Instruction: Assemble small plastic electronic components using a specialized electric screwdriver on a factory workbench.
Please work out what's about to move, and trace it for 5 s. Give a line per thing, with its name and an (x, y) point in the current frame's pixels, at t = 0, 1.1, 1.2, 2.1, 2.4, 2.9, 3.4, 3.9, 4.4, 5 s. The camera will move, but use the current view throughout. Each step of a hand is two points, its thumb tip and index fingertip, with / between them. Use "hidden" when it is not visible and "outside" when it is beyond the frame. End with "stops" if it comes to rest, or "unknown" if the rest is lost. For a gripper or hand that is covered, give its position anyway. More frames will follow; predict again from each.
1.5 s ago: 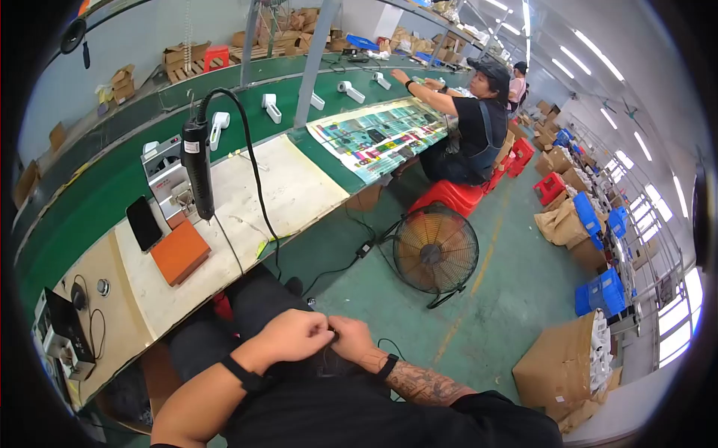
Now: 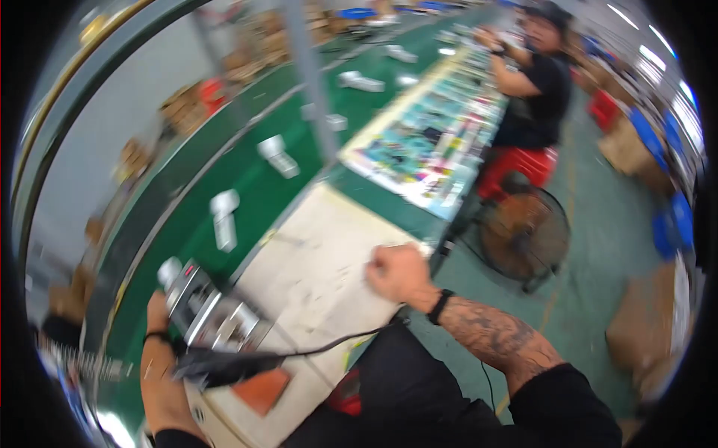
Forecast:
white handheld fan: (171, 273) (202, 422) (207, 425) (221, 435) (232, 428) (226, 419) (218, 425) (257, 390) (262, 386) (258, 391)
left hand: (177, 295)/(169, 301) (199, 419)/(206, 406) (205, 418)/(213, 405) (214, 425)/(223, 419) (216, 420)/(227, 413) (216, 416)/(226, 407) (228, 430)/(229, 416) (258, 433)/(235, 416) (255, 420)/(252, 404) (253, 411)/(244, 396)
right hand: (378, 270)/(384, 268) (379, 260)/(389, 260) (379, 258)/(388, 259) (424, 305)/(426, 292) (467, 314)/(444, 308) unknown

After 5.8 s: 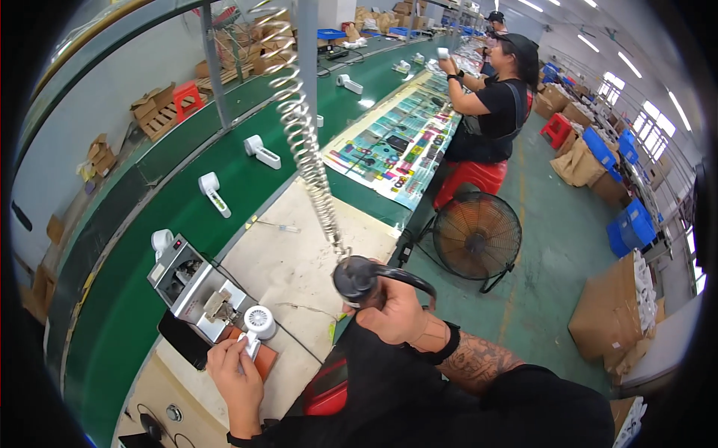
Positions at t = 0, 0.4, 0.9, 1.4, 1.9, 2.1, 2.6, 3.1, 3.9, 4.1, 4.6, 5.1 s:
black electric screwdriver: (358, 283) (317, 299) (329, 286) (245, 225) (245, 255) (254, 263) (252, 265) (244, 274) (259, 263) (260, 268) (258, 281) (203, 330)
white handheld fan: (255, 332) (254, 337) (255, 346) (259, 334) (254, 335) (257, 336) (257, 336) (254, 338) (253, 334) (254, 334) (252, 341) (229, 376)
left hand: (249, 357)/(248, 346) (264, 363)/(252, 351) (263, 369)/(252, 356) (247, 358)/(244, 338) (247, 354)/(229, 335) (248, 354)/(229, 335) (248, 354)/(229, 335) (246, 354)/(227, 336) (246, 356)/(229, 336) (247, 356)/(229, 337) (249, 357)/(231, 338) (254, 372)/(238, 359)
right hand: (354, 321)/(344, 275) (337, 331)/(320, 286) (321, 311)/(310, 263) (215, 259)/(176, 252) (212, 289)/(191, 273) (218, 292)/(193, 275) (213, 300)/(198, 282) (203, 310)/(193, 291) (220, 298)/(199, 278) (221, 305)/(202, 283) (224, 325)/(212, 303) (236, 373)/(225, 308)

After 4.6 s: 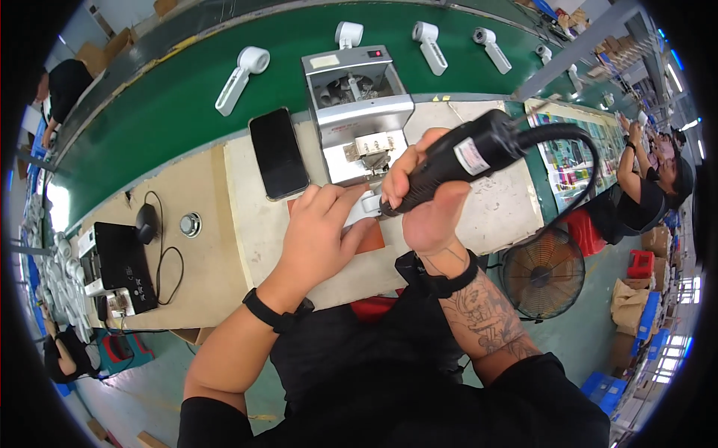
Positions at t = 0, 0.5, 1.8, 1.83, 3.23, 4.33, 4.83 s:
black electric screwdriver: (454, 160) (483, 226) (535, 265) (533, 262) (552, 270) (583, 218) (440, 87)
white handheld fan: (368, 205) (316, 230) (155, 118) stops
white handheld fan: (241, 78) (241, 78) (232, 64) (230, 65) (495, 222) (385, 212) (387, 203)
left hand: (369, 226)/(370, 192) (363, 248)/(358, 221) (222, 81)/(212, 84) (226, 81)/(216, 86) (477, 290)/(485, 255) (368, 238)/(370, 212) (362, 220)/(368, 195)
right hand: (474, 199)/(419, 144) (457, 283)/(508, 186) (506, 261)/(508, 255) (504, 262)/(504, 257) (499, 290)/(502, 266) (585, 250)/(564, 142) (410, 89)/(423, 54)

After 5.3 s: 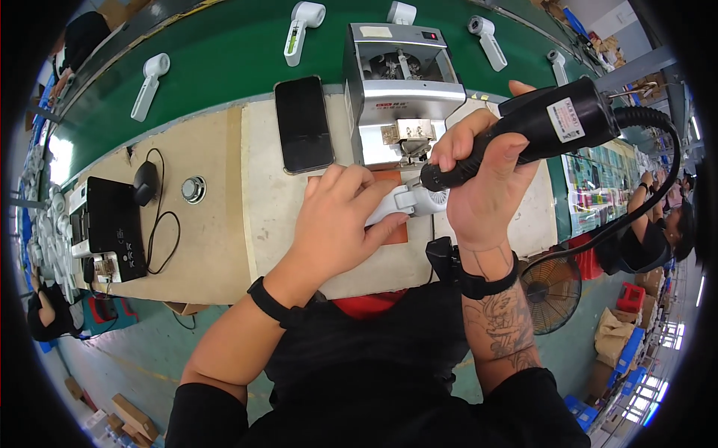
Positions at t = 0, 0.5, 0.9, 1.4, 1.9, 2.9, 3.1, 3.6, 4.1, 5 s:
black electric screwdriver: (525, 132) (513, 134) (507, 132) (507, 136) (495, 131) (491, 132) (491, 133) (505, 98) (530, 167) (528, 180)
right hand: (521, 151)/(507, 81) (501, 140)/(496, 84) (503, 131)/(490, 86) (496, 134)/(486, 90) (473, 157)/(465, 86) (466, 161)/(458, 100) (474, 161)/(463, 101) (483, 93)/(485, 60) (534, 186)/(512, 116) (498, 210)/(496, 136)

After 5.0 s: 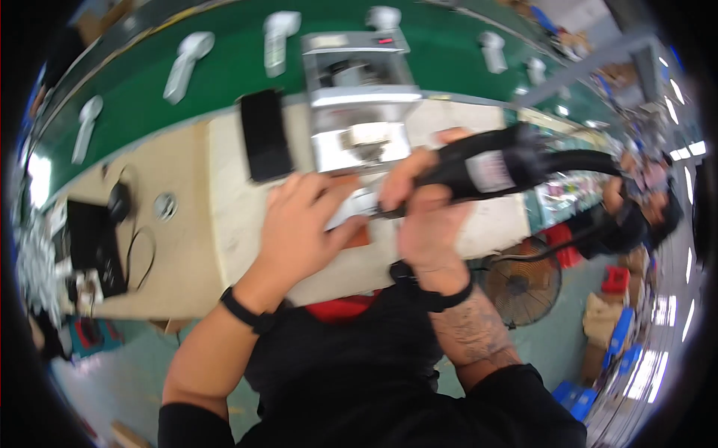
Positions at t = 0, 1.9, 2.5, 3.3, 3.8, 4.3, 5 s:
black electric screwdriver: (471, 168) (512, 238) (468, 235) (518, 273) (515, 276) (519, 279) (531, 285)
white handheld fan: (359, 205) (91, 142) stops
white handheld fan: (187, 64) (144, 64) (441, 230) (511, 297) (496, 290) (458, 304) (455, 340)
left hand: (358, 223)/(357, 189) (149, 80)/(140, 91) (352, 235)/(352, 225) (444, 298)/(447, 278) (421, 271)/(420, 263) (432, 302)/(430, 283) (438, 328)/(439, 308)
right hand: (438, 198)/(440, 131) (509, 242)/(516, 207) (398, 258)/(407, 213) (457, 293)/(465, 250) (441, 296)/(462, 251) (451, 299)/(456, 245) (469, 314)/(463, 252)

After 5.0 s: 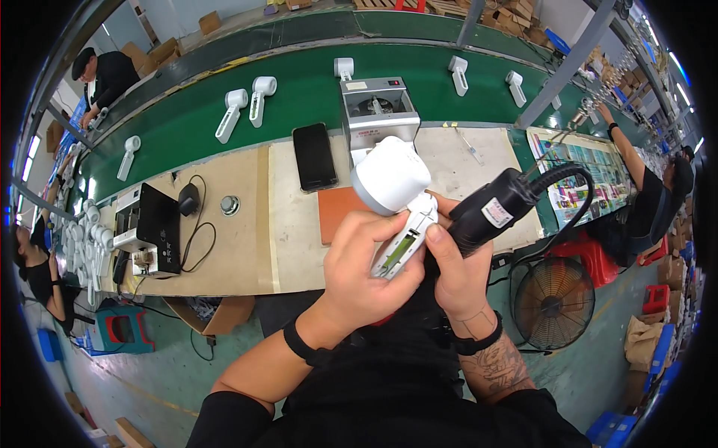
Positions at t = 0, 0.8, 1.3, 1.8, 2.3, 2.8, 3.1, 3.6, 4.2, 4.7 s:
black electric screwdriver: (487, 213) (501, 228) (510, 216) (488, 211) (499, 254) (489, 241) (484, 243) (535, 263) (527, 257) (524, 265)
white handheld fan: (401, 205) (420, 212) (428, 200) (412, 200) (441, 228) (435, 220) (428, 226) (484, 247) (474, 241) (474, 247)
white handheld fan: (260, 99) (260, 99) (260, 99) (260, 99) (260, 99) (260, 99) (260, 99) (228, 94) (258, 86) (282, 74)
white handheld fan: (344, 69) (344, 69) (344, 69) (344, 69) (344, 69) (344, 69) (344, 69) (344, 69) (344, 69) (324, 49)
left hand: (418, 248)/(409, 218) (431, 257)/(421, 227) (434, 244)/(432, 220) (429, 240)/(425, 214) (440, 261)/(434, 239) (425, 264)/(430, 241) (412, 264)/(415, 236) (230, 110)/(216, 103) (266, 93)/(255, 99) (303, 90)/(285, 95)
right hand: (434, 228)/(433, 195) (437, 248)/(446, 219) (452, 230)/(452, 196) (440, 224)/(441, 198) (438, 271)/(453, 251) (434, 259)/(451, 226) (435, 260)/(450, 230) (500, 262)/(512, 241) (489, 253)/(501, 237) (488, 257)/(498, 240)

